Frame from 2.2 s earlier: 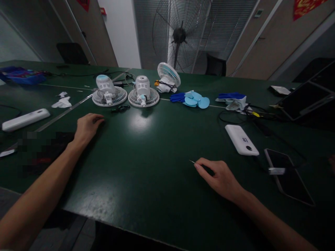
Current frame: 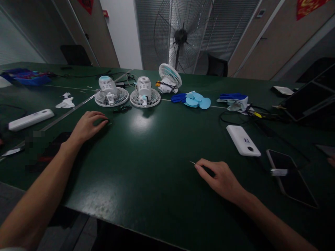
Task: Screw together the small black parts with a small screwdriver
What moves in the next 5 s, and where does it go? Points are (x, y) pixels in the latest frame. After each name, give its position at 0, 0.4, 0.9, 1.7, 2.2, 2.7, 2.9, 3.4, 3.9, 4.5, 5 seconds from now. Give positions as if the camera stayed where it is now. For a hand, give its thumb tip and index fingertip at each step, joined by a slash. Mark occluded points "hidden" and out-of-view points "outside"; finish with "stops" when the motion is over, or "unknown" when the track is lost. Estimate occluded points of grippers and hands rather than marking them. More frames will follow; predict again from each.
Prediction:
small black screwdriver: (206, 169) (206, 169) (206, 169) (206, 169) (206, 169) (205, 169) (206, 169) (205, 169) (205, 170) (205, 170) (202, 183)
small black plastic housing: (99, 123) (99, 123) (99, 123) (99, 123) (99, 123) (99, 123) (99, 123) (99, 123) (103, 122) (164, 162) (176, 176)
tiny green circuit board: (110, 123) hidden hidden hidden hidden hidden hidden hidden hidden (173, 163) (182, 176)
left hand: (106, 123)/(107, 120) (114, 126)/(114, 126) (117, 128)/(117, 128) (102, 120)/(102, 117) (103, 121)/(103, 118) (105, 121)/(104, 119) (105, 121)/(103, 119) (105, 121)/(102, 119) (106, 120)/(105, 119) (166, 162)/(168, 158) (181, 183)/(184, 175)
right hand: (197, 168)/(194, 171) (198, 168)/(194, 171) (197, 168)/(195, 172) (197, 168)/(194, 171) (197, 168)/(195, 171) (197, 168)/(195, 171) (197, 168)/(194, 171) (197, 168)/(195, 172) (197, 169)/(195, 172) (196, 170)/(194, 173) (195, 182)/(197, 187)

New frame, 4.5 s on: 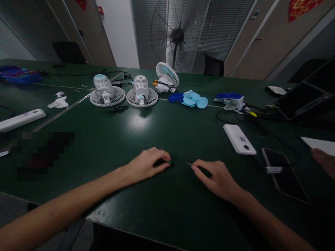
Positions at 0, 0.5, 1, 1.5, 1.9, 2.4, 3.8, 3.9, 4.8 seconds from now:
small black screwdriver: (202, 169) (200, 182) (200, 184) (199, 186) (200, 180) (192, 181) (200, 175) (200, 176) (197, 181)
small black plastic housing: (161, 162) (173, 176) (171, 175) (171, 176) (171, 176) (171, 176) (96, 122) (97, 121) (172, 174)
tiny green circuit board: (171, 163) (179, 176) (179, 176) (179, 177) (179, 177) hidden hidden hidden (179, 176)
left hand: (163, 163)/(166, 158) (179, 183)/(181, 176) (179, 182)/(179, 177) (179, 182)/(178, 178) (179, 182)/(179, 178) (178, 182)/(178, 178) (99, 122)/(95, 118) (99, 122)/(95, 118) (178, 179)/(180, 175)
right hand: (194, 170)/(192, 173) (193, 182)/(194, 187) (194, 183)/(195, 188) (194, 184)/(194, 187) (195, 179)/(193, 183) (187, 178)/(186, 181) (192, 174)/(190, 177) (192, 174)/(190, 177) (192, 181)/(191, 184)

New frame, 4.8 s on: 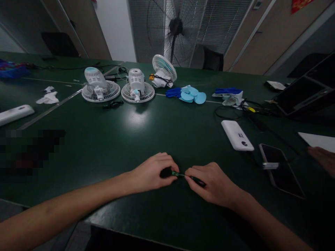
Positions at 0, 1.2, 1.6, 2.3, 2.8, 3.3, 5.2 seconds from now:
small black screwdriver: (194, 178) (198, 173) (196, 172) (196, 171) (196, 173) stops
small black plastic housing: (167, 173) (166, 172) (113, 125) (96, 119) stops
tiny green circuit board: (175, 174) hidden (150, 168) hidden hidden hidden hidden
left hand: (174, 177)/(176, 172) (172, 180)/(175, 174) (114, 130)/(115, 125) (150, 178)/(157, 171) (135, 143)/(136, 142) (91, 112)/(92, 107) (98, 119)/(95, 116)
right hand: (189, 179)/(188, 182) (190, 172)/(187, 174) (188, 172)/(186, 175) (188, 172)/(186, 174) (188, 172)/(185, 175) stops

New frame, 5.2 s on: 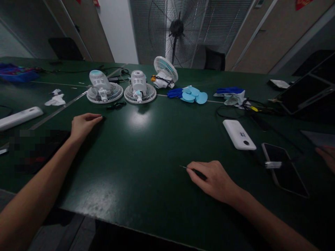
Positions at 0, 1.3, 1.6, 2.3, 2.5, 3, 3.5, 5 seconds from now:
small black plastic housing: (101, 119) hidden (99, 118) (169, 168) stops
right hand: (189, 172)/(188, 175) (188, 172)/(187, 175) (189, 173)/(187, 175) (189, 175)/(189, 178) (189, 176)/(189, 179) (191, 176)/(192, 181) (189, 170)/(189, 176) (191, 172)/(188, 174)

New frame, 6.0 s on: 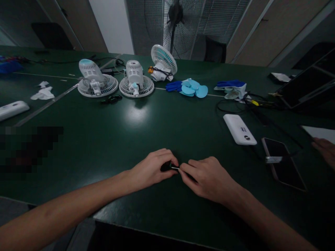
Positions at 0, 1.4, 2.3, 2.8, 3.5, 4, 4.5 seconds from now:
small black screwdriver: (187, 174) (196, 167) stops
small black plastic housing: (167, 166) (99, 115) stops
tiny green circuit board: (174, 167) hidden (102, 124) hidden hidden hidden hidden
left hand: (177, 174)/(178, 167) (101, 115)/(98, 112) (94, 124)/(93, 123) (101, 122)/(99, 120) (102, 114)/(101, 112) (101, 115)/(101, 113) (102, 116)/(99, 112)
right hand: (183, 172)/(184, 175) (188, 166)/(185, 168) stops

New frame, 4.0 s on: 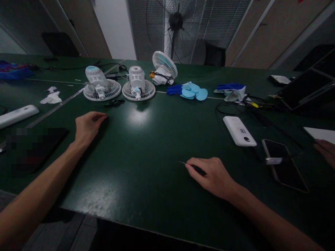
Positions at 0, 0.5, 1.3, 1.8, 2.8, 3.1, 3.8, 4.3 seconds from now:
small black screwdriver: (195, 167) (195, 167) (195, 168) (196, 174) (202, 164) (202, 161) (200, 163) (200, 164)
small black plastic housing: (104, 119) (104, 120) (106, 121) (168, 163) hidden hidden (98, 122) (96, 122)
tiny green circuit board: hidden hidden (111, 121) (182, 171) hidden hidden hidden hidden
left hand: (106, 118)/(106, 115) (107, 118)/(103, 115) (113, 123)/(110, 117) (176, 170)/(178, 165) (181, 192)/(189, 173) (147, 154)/(155, 140) (104, 122)/(106, 117) (92, 113)/(95, 110)
right hand: (188, 167)/(186, 170) (188, 167)/(186, 170) (188, 168)/(185, 170) (189, 174)/(191, 179) (192, 165)/(191, 163) (194, 162)/(191, 162) (192, 164)/(190, 164) (192, 165)/(190, 166)

